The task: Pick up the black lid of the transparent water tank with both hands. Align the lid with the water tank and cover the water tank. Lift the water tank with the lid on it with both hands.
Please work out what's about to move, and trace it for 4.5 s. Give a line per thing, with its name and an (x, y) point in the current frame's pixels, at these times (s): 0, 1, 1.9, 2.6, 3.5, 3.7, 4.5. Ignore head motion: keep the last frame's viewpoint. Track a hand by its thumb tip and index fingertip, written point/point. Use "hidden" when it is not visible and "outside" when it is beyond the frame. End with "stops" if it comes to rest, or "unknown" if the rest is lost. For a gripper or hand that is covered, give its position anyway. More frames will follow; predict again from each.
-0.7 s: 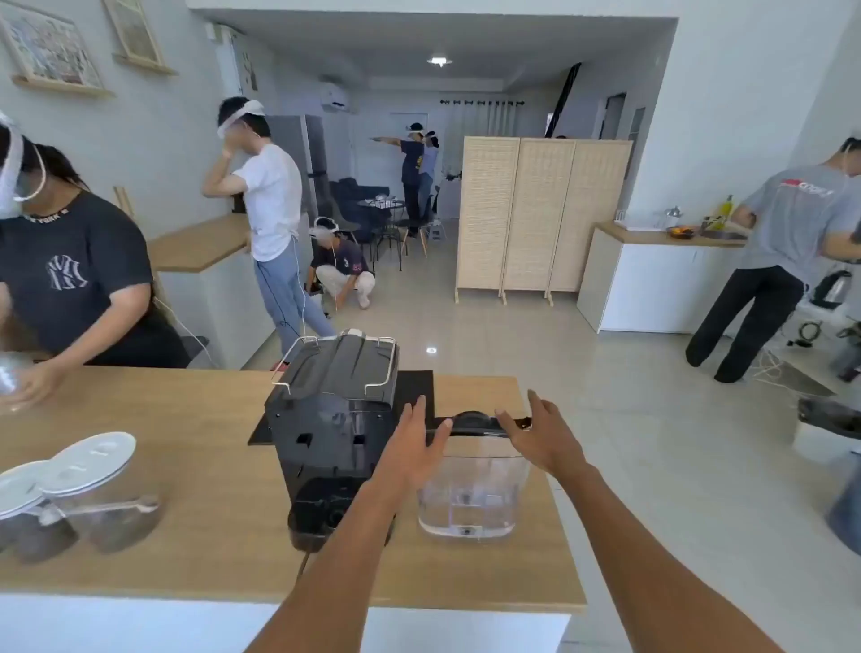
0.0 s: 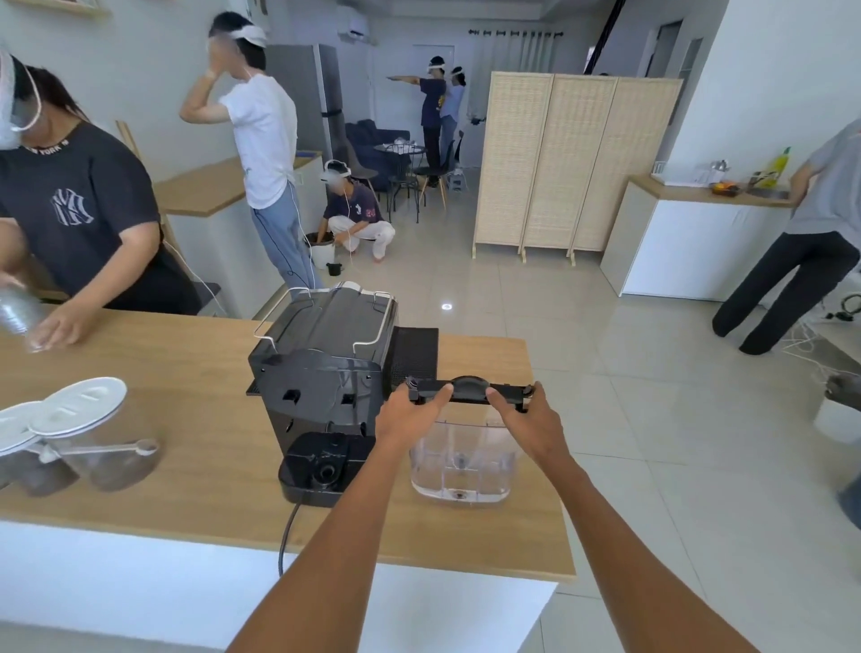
black water tank lid: (468, 392) (480, 390) (481, 385) (482, 387) (479, 400) (480, 399) (376, 396)
transparent water tank: (464, 455) (464, 455) (464, 455) (464, 455) (473, 457) (473, 457) (381, 472)
left hand: (452, 380)/(412, 384) (451, 387)/(424, 370) (450, 383)/(430, 363) (442, 357)/(426, 347) (449, 446)/(426, 368) (447, 446)/(424, 369) (346, 446)/(306, 370)
right hand: (486, 385)/(527, 385) (512, 395)/(538, 362) (526, 364)/(529, 359) (524, 364)/(544, 352) (494, 446)/(534, 380) (496, 447)/(534, 382) (402, 448)/(455, 367)

